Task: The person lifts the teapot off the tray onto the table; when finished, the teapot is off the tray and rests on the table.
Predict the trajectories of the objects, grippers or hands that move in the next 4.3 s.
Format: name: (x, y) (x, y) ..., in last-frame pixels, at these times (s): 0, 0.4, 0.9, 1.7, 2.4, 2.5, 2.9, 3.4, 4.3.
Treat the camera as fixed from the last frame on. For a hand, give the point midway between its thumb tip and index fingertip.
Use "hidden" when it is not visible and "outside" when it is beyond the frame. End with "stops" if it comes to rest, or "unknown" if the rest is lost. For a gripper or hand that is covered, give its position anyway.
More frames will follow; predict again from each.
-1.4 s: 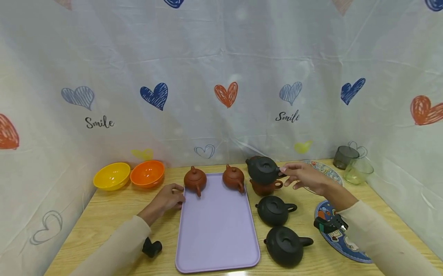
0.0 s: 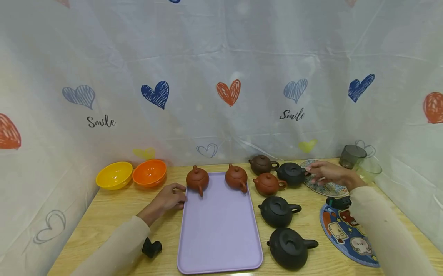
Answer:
red-brown clay teapot: (197, 179) (197, 179) (197, 179) (197, 179) (197, 179) (197, 179) (197, 179) (198, 177) (219, 174)
right hand: (305, 171) (301, 170) (303, 166) (258, 158) (202, 184) (201, 185) (195, 191) (201, 186) (229, 180)

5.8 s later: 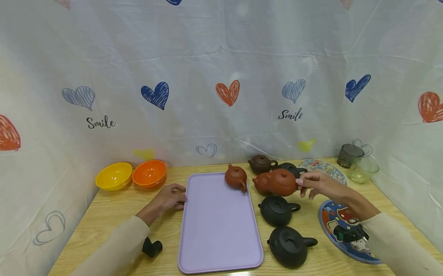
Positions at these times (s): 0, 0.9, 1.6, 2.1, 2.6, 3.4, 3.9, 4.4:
red-brown clay teapot: (282, 182) (297, 193) stops
red-brown clay teapot: (235, 177) (235, 177) (235, 177) (235, 177) (235, 177) (228, 179) stops
right hand: (298, 187) (312, 196) (311, 195) (311, 175) (257, 171) (235, 171) (237, 185) (235, 184)

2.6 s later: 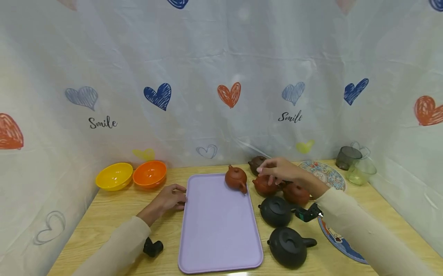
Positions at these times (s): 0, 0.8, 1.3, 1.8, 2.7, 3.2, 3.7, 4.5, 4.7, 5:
red-brown clay teapot: (235, 178) (229, 179) (229, 179) (227, 179) (238, 178) (260, 174) (281, 183) (309, 212) (311, 220) (309, 224)
right hand: (257, 172) (235, 172) (237, 186) (235, 184) (249, 178) (273, 176) (297, 186) (329, 215) (329, 222) (327, 226)

